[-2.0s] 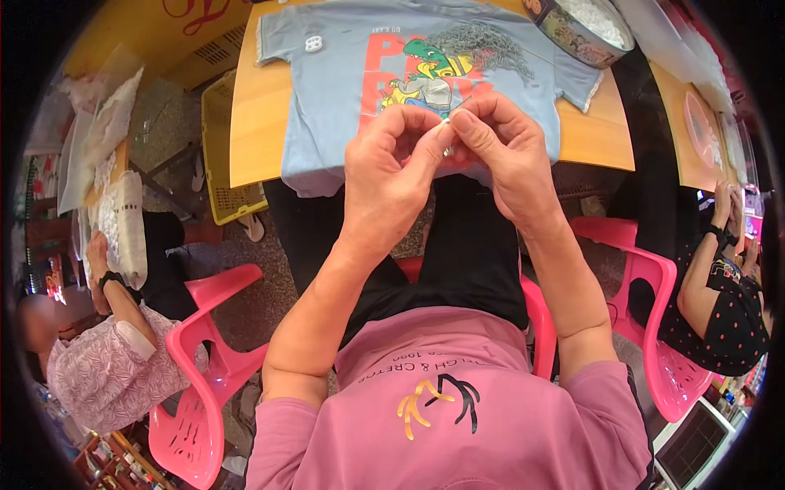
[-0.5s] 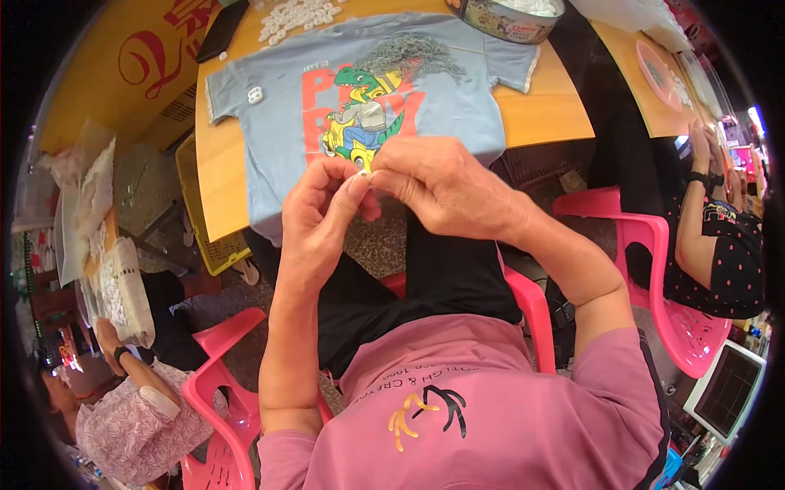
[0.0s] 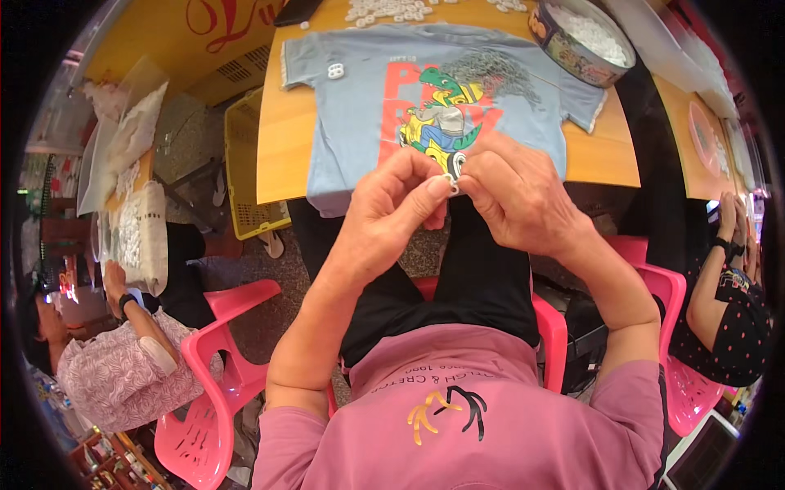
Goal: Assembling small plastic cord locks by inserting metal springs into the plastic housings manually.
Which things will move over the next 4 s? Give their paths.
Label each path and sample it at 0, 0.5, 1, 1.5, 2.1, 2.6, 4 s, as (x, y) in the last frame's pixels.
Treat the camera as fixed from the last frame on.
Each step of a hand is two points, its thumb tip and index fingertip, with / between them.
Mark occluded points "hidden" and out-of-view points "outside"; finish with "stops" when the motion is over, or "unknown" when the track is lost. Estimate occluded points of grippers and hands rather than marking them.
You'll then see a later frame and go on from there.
white plastic cord lock plunger: (451, 184) (452, 174) (345, 140) (310, 135) (317, 136) (337, 138) (291, 122)
white oval cord lock housing: (336, 75) (336, 75) (336, 75) (336, 75) (336, 75) (336, 75) (361, 84)
left hand: (447, 180)/(443, 185) (452, 180)/(447, 186) (342, 143)/(350, 149) (305, 138)/(315, 141) (313, 138)/(323, 141) (335, 141)/(344, 146) (286, 123)/(298, 120)
right hand: (466, 183)/(474, 178) (460, 181)/(465, 183) (383, 86)/(386, 86) (343, 73)/(344, 64) (366, 89)/(363, 79) (358, 132)/(367, 120) (372, 82)/(368, 71)

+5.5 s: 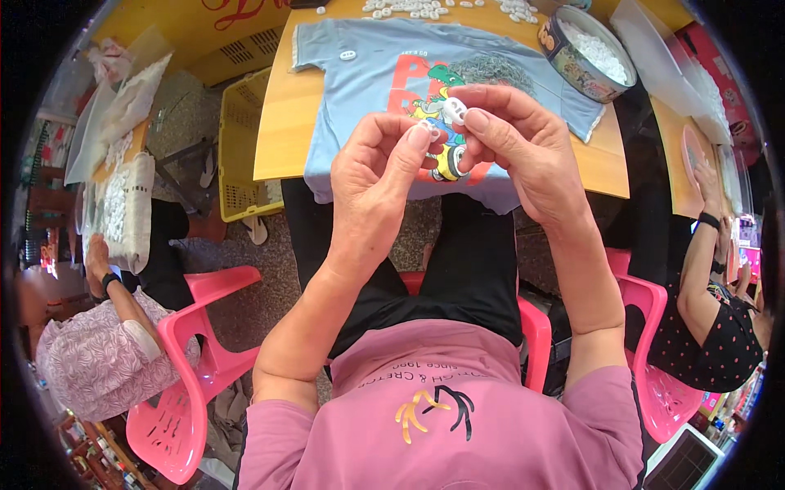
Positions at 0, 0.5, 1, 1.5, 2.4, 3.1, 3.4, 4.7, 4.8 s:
white oval cord lock housing: (455, 111) hidden hidden hidden (438, 138) (441, 169) (346, 118) hidden hidden
left hand: (422, 130)/(427, 130) (428, 132)/(429, 132) (427, 135)/(429, 137) (433, 140)/(432, 142) (425, 137)/(454, 112) (449, 193)/(484, 180) (352, 124)/(364, 99) (371, 115)/(373, 93) (372, 114)/(373, 93)
right hand: (476, 116)/(454, 94) (468, 124)/(451, 100) (461, 129)/(448, 99) (458, 137)/(444, 113) (460, 138)/(459, 71) (456, 171)/(464, 75) (447, 117)/(430, 86) (423, 47)/(427, 43) (396, 43)/(400, 39)

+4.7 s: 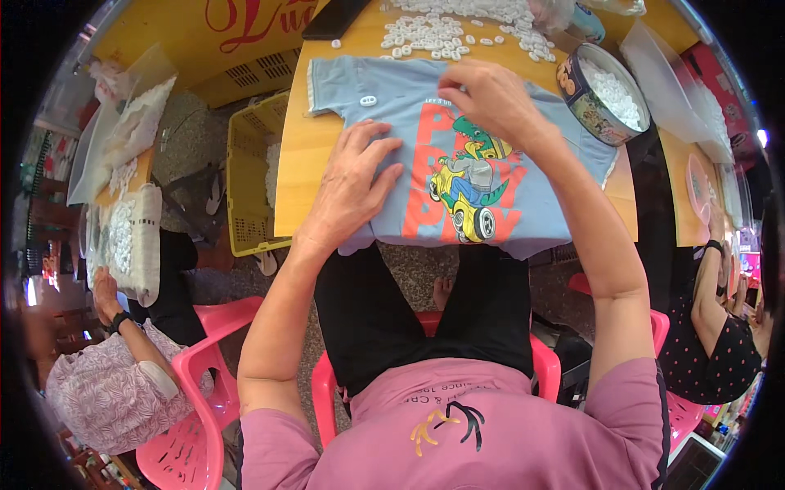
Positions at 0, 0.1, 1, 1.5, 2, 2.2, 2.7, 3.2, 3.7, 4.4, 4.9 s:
left hand: (395, 168)/(396, 145) (395, 168)/(397, 145) (404, 101)/(405, 90) (485, 29)/(486, 25) (486, 29)/(486, 28) (497, 27)/(499, 25) (497, 31)/(494, 29) (500, 36)/(498, 32) (498, 31)/(494, 29) (498, 40)/(494, 36) (495, 26)/(491, 23)
right hand: (446, 93)/(450, 87) (419, 87)/(422, 82) (485, 155)/(482, 143) (492, 159)/(484, 136) (492, 163)/(485, 137) unknown

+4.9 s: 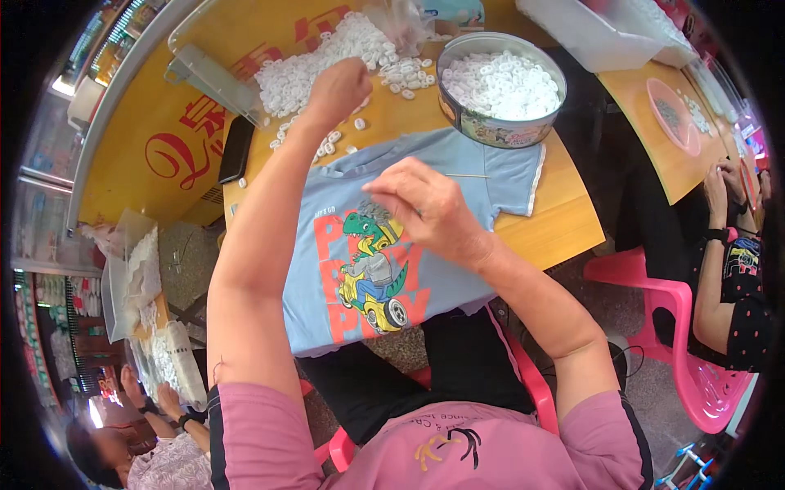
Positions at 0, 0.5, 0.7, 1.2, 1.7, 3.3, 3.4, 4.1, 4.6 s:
white plastic cord lock plunger: hidden (350, 204) (346, 256) (350, 300) hidden (365, 309) (366, 306) (360, 310) (376, 314)
small metal spring: hidden (377, 186) (357, 242) hidden hidden hidden hidden (368, 316) (381, 318)
left hand: (364, 81)/(360, 79) (335, 210)/(346, 199) (328, 262)/(335, 242) (342, 301)/(354, 288) (349, 303)/(359, 289) (365, 314)/(369, 311) (365, 310)/(369, 308) (354, 318)/(364, 316) (373, 321)/(375, 317)
right hand: (382, 200)/(375, 187) (387, 191)/(379, 181) (366, 249)/(354, 232) (369, 289)/(356, 283) (378, 276)/(369, 262) (362, 304)/(372, 306) (363, 299)/(372, 302) (374, 309)/(380, 296) (387, 315)/(395, 313)

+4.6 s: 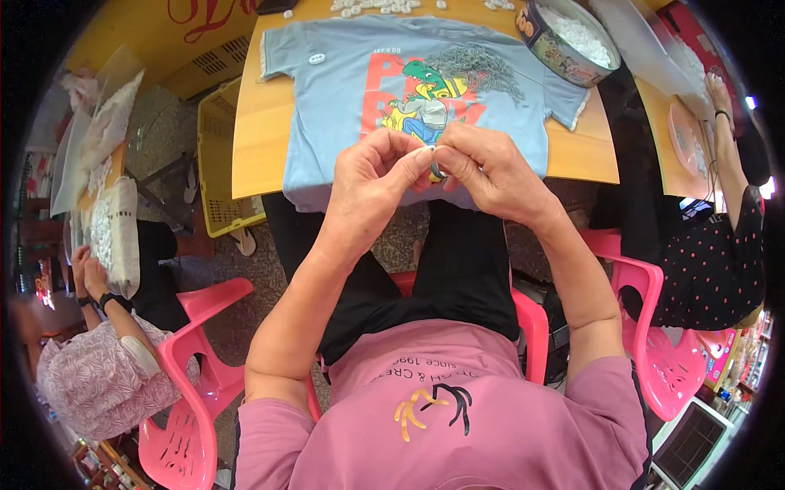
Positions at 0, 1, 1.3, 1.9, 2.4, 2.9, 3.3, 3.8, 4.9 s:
white oval cord lock housing: (316, 58) (316, 58) (316, 58) (326, 60) (359, 81) (415, 114) (422, 114) (420, 121) (384, 166)
white plastic cord lock plunger: (430, 149) (439, 171) (423, 147) (322, 145) (319, 119) (394, 126) (401, 125) (409, 125) hidden
small metal spring: (434, 156) hidden hidden (329, 150) hidden hidden hidden hidden hidden
left hand: (430, 152)/(426, 154) (438, 177)/(433, 178) (416, 149)/(414, 152) (313, 147)/(317, 145) (313, 126)/(321, 125) (388, 130)/(390, 130) (400, 129)/(402, 130) (408, 132)/(406, 133) (382, 178)/(415, 156)
right hand: (443, 153)/(447, 158) (449, 184)/(459, 196) (436, 146)/(435, 158) (327, 60)/(325, 50) (373, 72)/(356, 76) (436, 108)/(408, 101) (440, 115)/(419, 99) (432, 126)/(421, 106) (408, 163)/(401, 84)

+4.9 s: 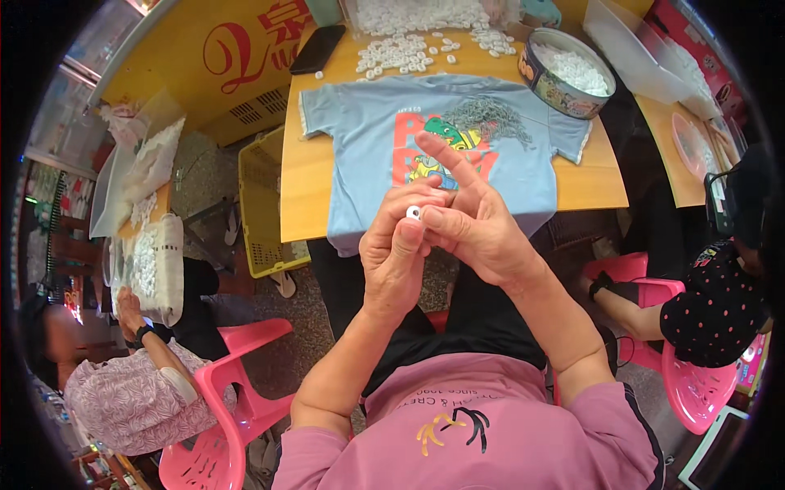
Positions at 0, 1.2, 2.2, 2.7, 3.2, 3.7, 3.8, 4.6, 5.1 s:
left hand: (412, 223)/(438, 204) (302, 87)/(302, 84) (342, 94)/(347, 84) (378, 127)/(379, 109) (381, 127)/(380, 106) (377, 132)/(376, 111) (377, 132)/(377, 111) (376, 135)/(378, 113) (377, 139)/(378, 116)
right hand: (432, 210)/(423, 143) (519, 168)/(512, 159) (515, 167)/(508, 158) (518, 159)/(510, 151) (506, 148)/(501, 146) (488, 120)/(484, 112) (497, 132)/(493, 125) (516, 132)/(504, 120) (499, 137)/(494, 124)

